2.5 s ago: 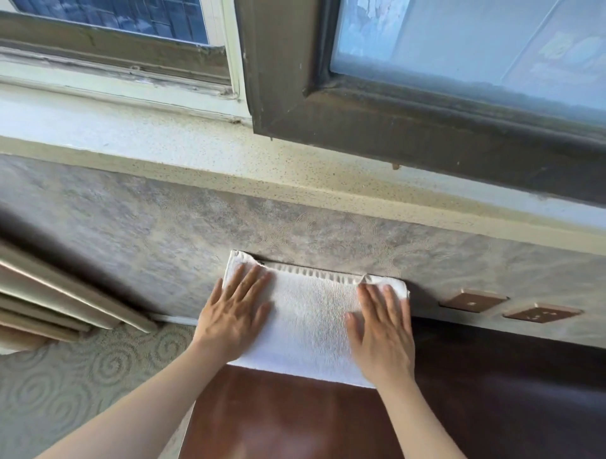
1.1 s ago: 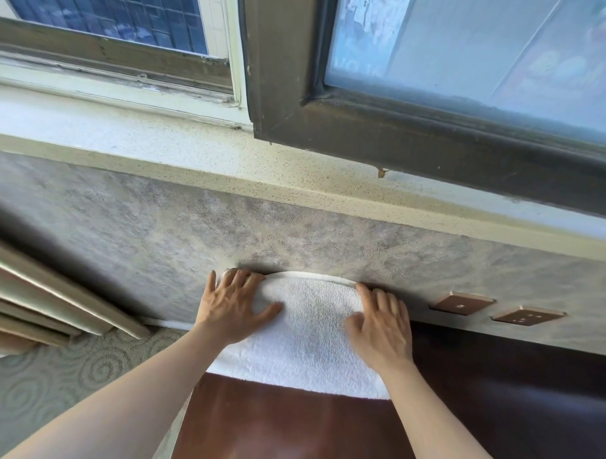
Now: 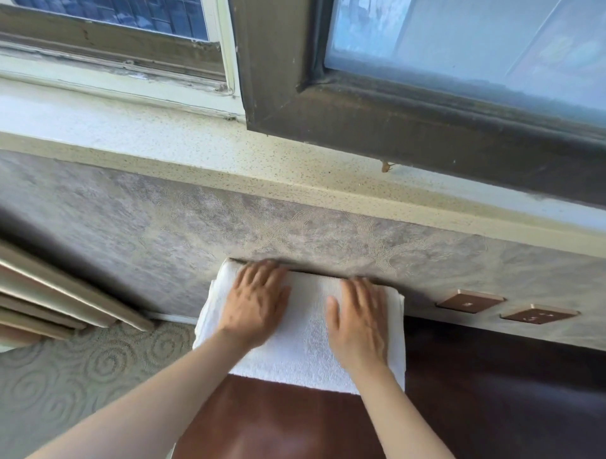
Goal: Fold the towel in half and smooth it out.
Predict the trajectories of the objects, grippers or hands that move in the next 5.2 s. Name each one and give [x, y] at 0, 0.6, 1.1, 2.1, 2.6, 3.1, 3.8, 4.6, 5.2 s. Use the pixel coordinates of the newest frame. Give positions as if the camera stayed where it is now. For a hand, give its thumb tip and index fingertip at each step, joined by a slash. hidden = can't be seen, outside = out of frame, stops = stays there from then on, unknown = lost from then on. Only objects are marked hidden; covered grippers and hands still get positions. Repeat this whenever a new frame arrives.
left hand: [284, 288]/[282, 275] [296, 324]/[298, 295] [287, 298]/[277, 256] unknown
right hand: [336, 298]/[343, 287] [331, 327]/[337, 297] [399, 317]/[397, 278] outside outside outside outside outside outside

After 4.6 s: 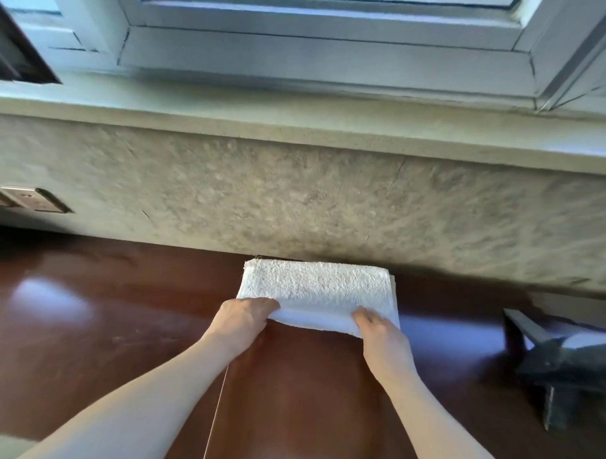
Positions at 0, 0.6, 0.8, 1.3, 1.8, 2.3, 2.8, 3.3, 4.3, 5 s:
white folded terry towel: [319, 295] outside outside outside outside outside outside outside outside outside
left hand: [248, 330]/[264, 320] outside outside outside outside outside outside outside outside outside
right hand: [376, 347]/[358, 326] [71, 347]/[56, 318] outside outside outside outside outside outside outside outside

